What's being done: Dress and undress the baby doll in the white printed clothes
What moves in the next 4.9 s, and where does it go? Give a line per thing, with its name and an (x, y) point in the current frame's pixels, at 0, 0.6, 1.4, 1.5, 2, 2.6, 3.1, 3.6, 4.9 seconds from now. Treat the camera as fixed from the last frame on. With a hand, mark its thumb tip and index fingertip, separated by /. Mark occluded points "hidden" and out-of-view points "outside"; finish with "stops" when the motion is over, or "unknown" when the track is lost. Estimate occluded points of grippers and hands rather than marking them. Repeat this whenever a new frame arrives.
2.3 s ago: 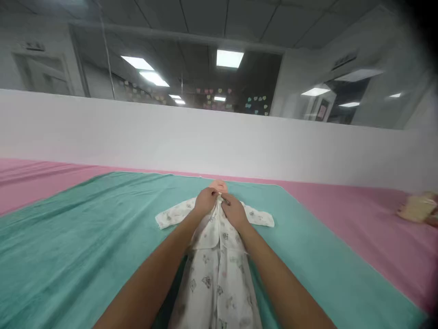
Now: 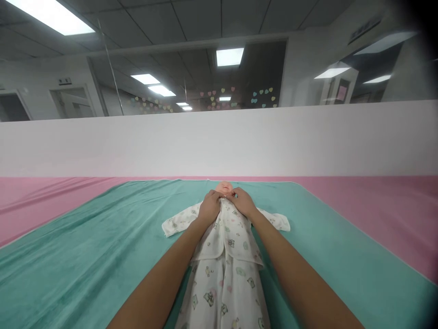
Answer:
white printed baby shirt: (225, 226) (226, 226) (220, 219) stops
left hand: (217, 200)/(225, 199) (218, 200)/(227, 197) (211, 235)/(217, 227) (214, 236)/(219, 224) (219, 227)/(223, 223) (221, 228)/(221, 228) (220, 222)/(220, 224) (223, 223)/(221, 224) (219, 229)/(218, 223)
right hand: (228, 195)/(230, 199) (231, 196)/(229, 196) (227, 244)/(227, 233) (221, 250)/(222, 230) (226, 232)/(227, 229) (227, 221)/(228, 228) (226, 227)/(226, 226) stops

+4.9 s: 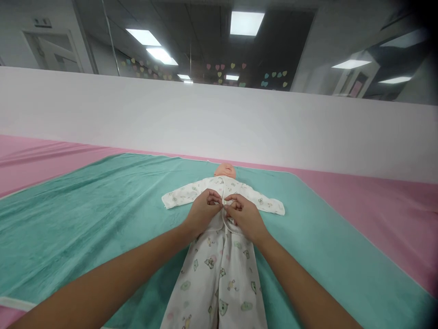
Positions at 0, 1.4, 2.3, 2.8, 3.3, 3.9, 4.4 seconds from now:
left hand: (222, 205)/(221, 199) (223, 202)/(220, 201) (223, 205)/(221, 201) (218, 201)/(226, 202) (215, 205)/(228, 202) (206, 196)/(212, 187) unknown
right hand: (229, 206)/(225, 201) (228, 207)/(228, 205) (228, 208)/(228, 207) (230, 209)/(226, 212) (232, 208)/(228, 210) (258, 200)/(253, 196) (290, 203)/(289, 213)

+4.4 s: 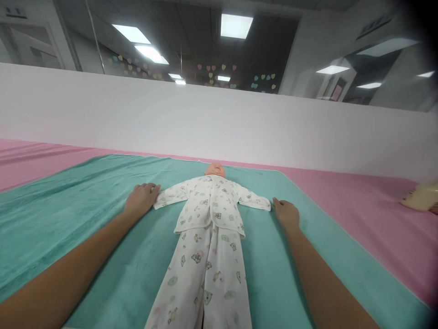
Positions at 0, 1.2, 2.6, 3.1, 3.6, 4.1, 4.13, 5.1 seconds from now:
right hand: (276, 199)/(275, 209) (266, 199)/(266, 196) (275, 204)/(273, 195) (273, 204)/(271, 198) (263, 196)/(260, 191) (253, 199)/(253, 192) (253, 199)/(253, 192) (239, 198)/(241, 206)

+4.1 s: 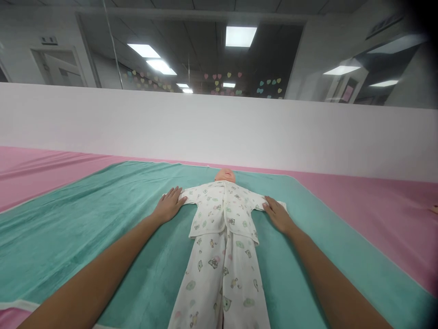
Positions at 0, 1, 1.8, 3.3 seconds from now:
left hand: (185, 198)/(182, 188) (204, 208)/(198, 210) (223, 240)/(208, 248) outside
right hand: (264, 204)/(264, 197) (251, 204)/(254, 211) (234, 224)/(248, 234) (269, 211)/(271, 225)

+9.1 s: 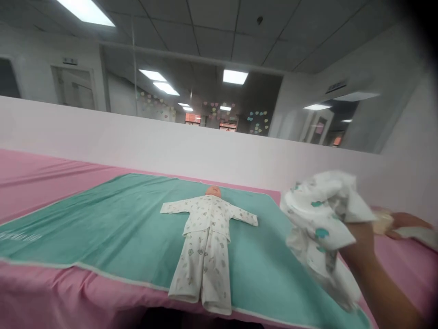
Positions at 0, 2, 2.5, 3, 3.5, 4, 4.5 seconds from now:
white garment with teal prints: (322, 228) hidden hidden (289, 250) stops

